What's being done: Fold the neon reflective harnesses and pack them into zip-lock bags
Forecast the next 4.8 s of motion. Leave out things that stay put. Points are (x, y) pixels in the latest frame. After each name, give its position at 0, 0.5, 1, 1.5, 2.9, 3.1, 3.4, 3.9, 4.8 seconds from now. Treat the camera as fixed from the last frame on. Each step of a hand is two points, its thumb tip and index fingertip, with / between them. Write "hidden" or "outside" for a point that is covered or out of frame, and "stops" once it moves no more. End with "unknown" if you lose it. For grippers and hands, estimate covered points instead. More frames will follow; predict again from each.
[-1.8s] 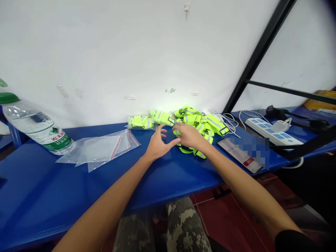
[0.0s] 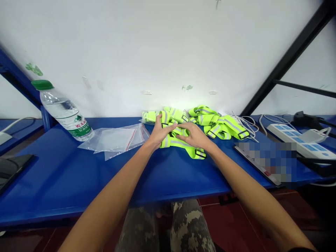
neon yellow reflective harness: (180, 139) (176, 134) (176, 132) (177, 135) (180, 140) (175, 135) (176, 130) (188, 135) (188, 158)
neon yellow reflective harness: (204, 115) (204, 115) (204, 115) (204, 115) (204, 115) (204, 115) (204, 115) (193, 119) (173, 124)
left hand: (176, 125)/(166, 113) (173, 123)/(166, 115) (172, 127)/(168, 113) (174, 125)/(170, 120) (169, 121)/(165, 113) (154, 112)/(143, 105) (165, 115)/(153, 105) (179, 120)/(168, 112) (177, 119)/(175, 118)
right hand: (178, 137)/(176, 127) (176, 136)/(179, 124) (178, 135)/(179, 122) (177, 137)/(178, 130) (190, 132)/(190, 124) (192, 129)/(190, 121) (213, 117)/(220, 104) unknown

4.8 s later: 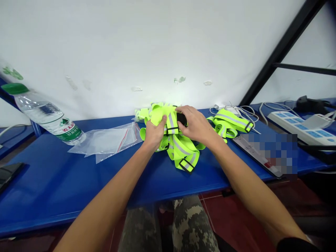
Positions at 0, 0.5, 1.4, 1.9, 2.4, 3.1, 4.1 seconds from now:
neon yellow reflective harness: (165, 121) (167, 120) (167, 123) (135, 131) stops
neon yellow reflective harness: (229, 124) (229, 124) (224, 119) (191, 133) (182, 133) (172, 132) (173, 131)
left hand: (168, 115)/(167, 114) (170, 116)/(168, 118) (188, 136)/(181, 119) (189, 127)/(179, 114) (167, 115)/(165, 118) (172, 118)/(164, 114) (179, 117)/(169, 111)
right hand: (181, 123)/(174, 113) (182, 123)/(176, 113) (213, 120)/(211, 117) (166, 92)/(165, 87) (184, 126)/(184, 128) (174, 134)/(171, 117) (178, 129)/(170, 114)

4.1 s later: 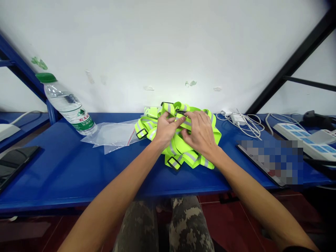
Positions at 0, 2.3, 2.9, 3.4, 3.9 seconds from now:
neon yellow reflective harness: (185, 130) hidden (165, 121) (157, 122) hidden
right hand: (187, 129)/(181, 114) (197, 128)/(200, 124) (183, 122)/(189, 121) (176, 131)/(176, 117) (191, 111)/(196, 111)

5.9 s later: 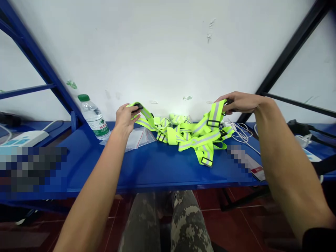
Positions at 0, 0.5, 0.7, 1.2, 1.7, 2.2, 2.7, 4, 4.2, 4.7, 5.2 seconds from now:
neon yellow reflective harness: (184, 130) (176, 95) (179, 125) (176, 127) (175, 129) (173, 131) (169, 124) (174, 132) stops
left hand: (139, 109)/(133, 103) (146, 115)/(141, 112) (150, 115)/(145, 121) (153, 108)/(146, 120) (175, 123)/(170, 116) (179, 127)/(176, 121) (168, 115)/(166, 110) (170, 121)/(169, 119) (170, 121)/(168, 119) (170, 122)/(168, 120) (175, 124)/(171, 121)
right hand: (216, 110)/(213, 104) (224, 99)/(224, 92) (206, 116)/(205, 111) (199, 110)/(201, 108) (190, 113)/(191, 118) (181, 125)/(180, 118) unknown

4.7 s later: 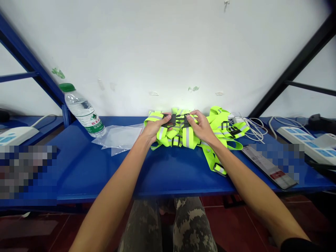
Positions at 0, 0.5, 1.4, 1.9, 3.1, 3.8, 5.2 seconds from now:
neon yellow reflective harness: (176, 130) (176, 131) (183, 127) (205, 96) (196, 113) (184, 125) (173, 127)
left hand: (173, 117)/(171, 115) (178, 120)/(174, 116) (141, 99)/(137, 101) (124, 91)/(125, 89) (153, 105)/(149, 102) (144, 102)/(139, 102) unknown
right hand: (187, 116)/(188, 118) (183, 119)/(187, 121) (214, 122)/(227, 121) (246, 95)/(241, 95) (254, 85)/(264, 78) (226, 105)/(228, 97) (216, 99)/(220, 95)

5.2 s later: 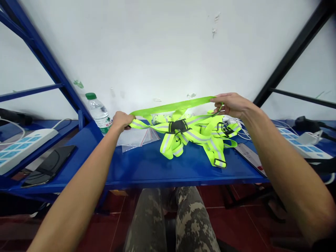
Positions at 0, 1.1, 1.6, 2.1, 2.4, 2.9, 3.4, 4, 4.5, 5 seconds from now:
neon yellow reflective harness: (175, 127) (180, 136) (186, 90) (176, 133) (175, 138) (174, 140) (172, 141) (172, 143) (170, 142) (177, 129)
right hand: (209, 104)/(212, 101) (207, 141)/(208, 134) (215, 71)/(221, 81) (206, 145)/(196, 143) (196, 157)/(186, 150) (201, 152)/(197, 152) (200, 155)/(197, 148) (201, 154)/(200, 151) (198, 147)/(196, 140) (175, 153)/(187, 130)

